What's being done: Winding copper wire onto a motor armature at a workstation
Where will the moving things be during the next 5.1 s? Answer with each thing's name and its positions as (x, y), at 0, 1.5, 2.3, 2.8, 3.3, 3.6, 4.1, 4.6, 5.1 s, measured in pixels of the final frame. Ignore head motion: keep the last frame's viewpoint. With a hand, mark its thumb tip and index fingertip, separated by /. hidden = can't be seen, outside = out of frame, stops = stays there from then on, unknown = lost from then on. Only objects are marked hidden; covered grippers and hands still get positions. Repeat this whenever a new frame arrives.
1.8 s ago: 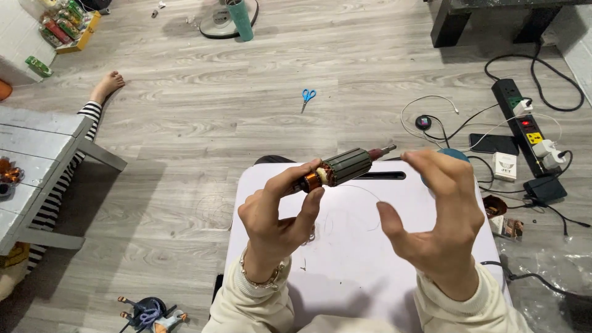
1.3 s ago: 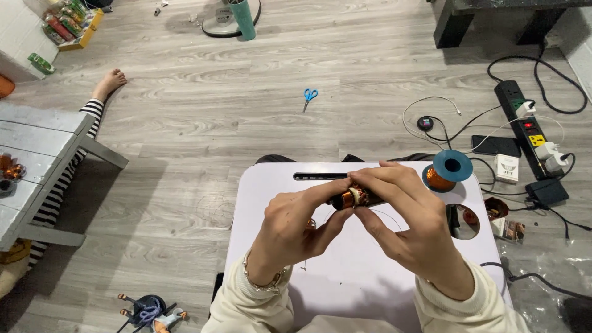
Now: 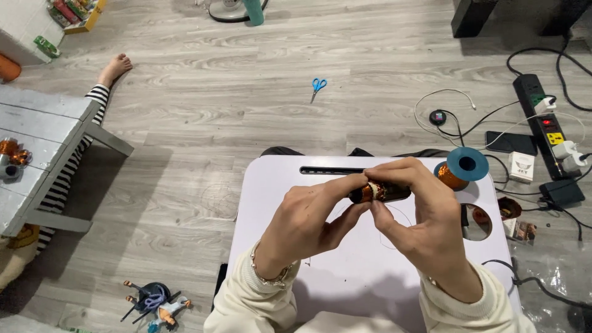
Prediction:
motor armature: (390, 191) (370, 179) (375, 199) (376, 202) (351, 211) (339, 225) (346, 238) stops
thin copper wire strand: (400, 215) (398, 206) hidden hidden hidden (340, 202) (327, 207) (315, 211) (315, 213)
left hand: (365, 205)/(364, 179) (341, 192)/(328, 165) (345, 206)/(336, 175) (345, 211)/(340, 178) (331, 216)/(325, 212) (327, 236)/(314, 239) (330, 245)/(350, 232) (329, 250)/(343, 244) (332, 253)/(343, 247)
right hand: (371, 209)/(368, 177) (359, 188)/(361, 196) (365, 218)/(364, 213) (364, 218)/(366, 219) (357, 220)/(351, 218) (354, 236)/(343, 234) (363, 250)/(341, 244) (361, 255)/(345, 248) (368, 257)/(352, 248)

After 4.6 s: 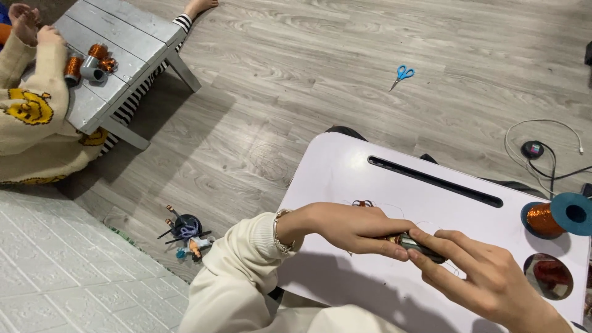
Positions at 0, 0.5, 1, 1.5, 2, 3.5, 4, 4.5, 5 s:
motor armature: (415, 246) (410, 244) (405, 240) (444, 247) (450, 246) (428, 243) (440, 235) stops
thin copper wire strand: (393, 207) (392, 208) (393, 207) hidden hidden hidden hidden (465, 245) (454, 256)
left hand: (400, 252)/(412, 251) (401, 256)/(410, 254) (399, 252)/(419, 247) (412, 221)/(450, 214) (424, 246)/(457, 234) (433, 261)/(434, 255) (435, 246)/(443, 238) (439, 247)/(450, 227) (436, 249)/(450, 232)
right hand: (424, 267)/(412, 255) (429, 271)/(415, 256) (432, 269)/(409, 247) (455, 266)/(453, 253) (459, 270)/(459, 257) (450, 270)/(440, 253) (470, 259)/(476, 241) (468, 245)/(480, 238) (471, 246)/(479, 241)

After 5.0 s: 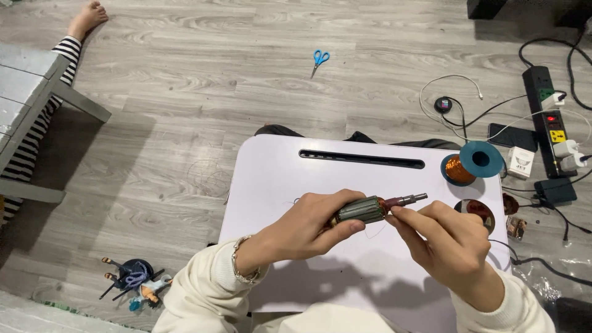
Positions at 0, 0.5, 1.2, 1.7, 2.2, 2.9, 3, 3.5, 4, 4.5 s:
motor armature: (361, 211) (364, 214) (358, 195) (356, 188) (366, 200) (370, 205) (371, 205) (376, 211) (374, 213) (371, 206)
thin copper wire strand: (381, 228) (391, 219) (384, 198) (387, 207) (375, 219) (353, 231) hidden hidden hidden (409, 204)
left hand: (360, 228)/(370, 207) (359, 222)/(375, 210) (352, 204)/(367, 196) (351, 202)/(364, 182) (365, 213)/(372, 193) (356, 210)/(376, 202) (346, 214)/(376, 205) (349, 229)/(378, 197) (344, 231)/(378, 198) (352, 219)/(377, 190)
right hand: (393, 213)/(397, 207) (399, 211)/(406, 213) (390, 201)/(395, 184) (372, 238)/(384, 179) (387, 210)/(394, 205) (389, 212)/(394, 183) (392, 211)/(398, 186) (396, 217)/(405, 189) (395, 222)/(406, 191) (402, 216)/(422, 172)

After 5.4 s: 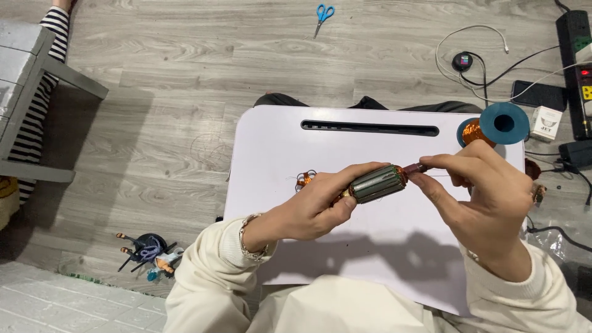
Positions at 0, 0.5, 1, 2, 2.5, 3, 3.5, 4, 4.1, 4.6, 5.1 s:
motor armature: (376, 183) (374, 183) (370, 172) (374, 202) (375, 212) (382, 204) (384, 209) (368, 226) (362, 225) (363, 220) (382, 194)
thin copper wire strand: (433, 177) (412, 172) hidden hidden hidden hidden hidden hidden hidden hidden hidden
left hand: (355, 201)/(383, 167) (356, 199)/(382, 169) (345, 187)/(376, 159) (352, 205)/(383, 192) (351, 213)/(385, 198) (351, 203)/(382, 188) (351, 207)/(380, 194) (357, 227)/(389, 203) (362, 237)/(393, 216) (379, 239)/(370, 233) (389, 212)/(389, 203)
right hand: (410, 175)/(426, 161) (412, 171)/(424, 163) (376, 183)/(372, 188) (389, 216)/(381, 208) (393, 226)/(390, 214) (403, 217)/(399, 209) (407, 228)/(399, 219) (388, 239)/(380, 232) (380, 241)/(374, 236) (374, 239)/(373, 231) (383, 212)/(389, 201)

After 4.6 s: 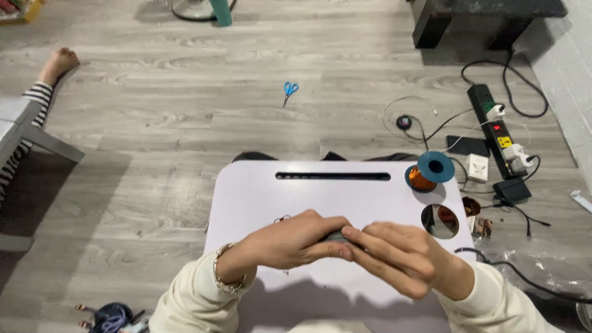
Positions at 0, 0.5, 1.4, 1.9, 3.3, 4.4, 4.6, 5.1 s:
motor armature: (337, 238) (350, 214) (347, 203) (336, 196) (329, 194) (317, 204) (320, 212) (333, 223)
thin copper wire strand: hidden hidden (377, 210) (361, 210) (349, 207) (342, 222) (346, 202) (352, 212)
left hand: (350, 252)/(345, 251) (356, 227)/(357, 221) (352, 215)/(363, 197) (347, 211)/(351, 181) (340, 205)/(345, 180) (320, 205)/(339, 201) (329, 216)/(338, 214) (338, 236)/(336, 226)
right hand: (348, 255)/(346, 246) (354, 231)/(357, 220) (376, 222)/(410, 180) (372, 198)/(376, 194) (354, 209)/(359, 207) (350, 198)/(349, 201) (349, 195)/(346, 199) (354, 210)/(358, 203)

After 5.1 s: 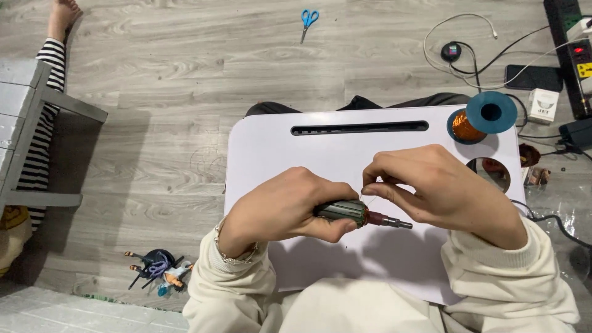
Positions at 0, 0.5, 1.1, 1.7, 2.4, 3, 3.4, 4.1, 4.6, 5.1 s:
motor armature: (342, 212) (349, 184) (330, 163) (323, 171) (333, 177) (336, 176) (335, 178) (332, 175) (334, 182) (338, 188)
thin copper wire strand: (364, 197) (367, 192) (353, 210) (355, 209) (355, 210) (352, 202) (353, 201) (353, 204) (358, 210) (359, 210)
left hand: (347, 228)/(346, 213) (361, 195)/(347, 179) (350, 170)/(334, 133) (345, 184)/(337, 146) (336, 182)/(360, 163) (338, 184)/(361, 161) (338, 188)/(358, 162) (336, 184)/(352, 158) (336, 191)/(358, 166) (335, 195)/(366, 174)
right hand: (368, 195)/(373, 187) (371, 184)/(377, 173) (365, 185)/(367, 178) (362, 182)/(365, 173) (370, 178)/(366, 178) (378, 179)/(356, 194) (378, 184)/(358, 192) (371, 185)/(354, 189) (372, 186)/(366, 182) (374, 185)/(370, 183)

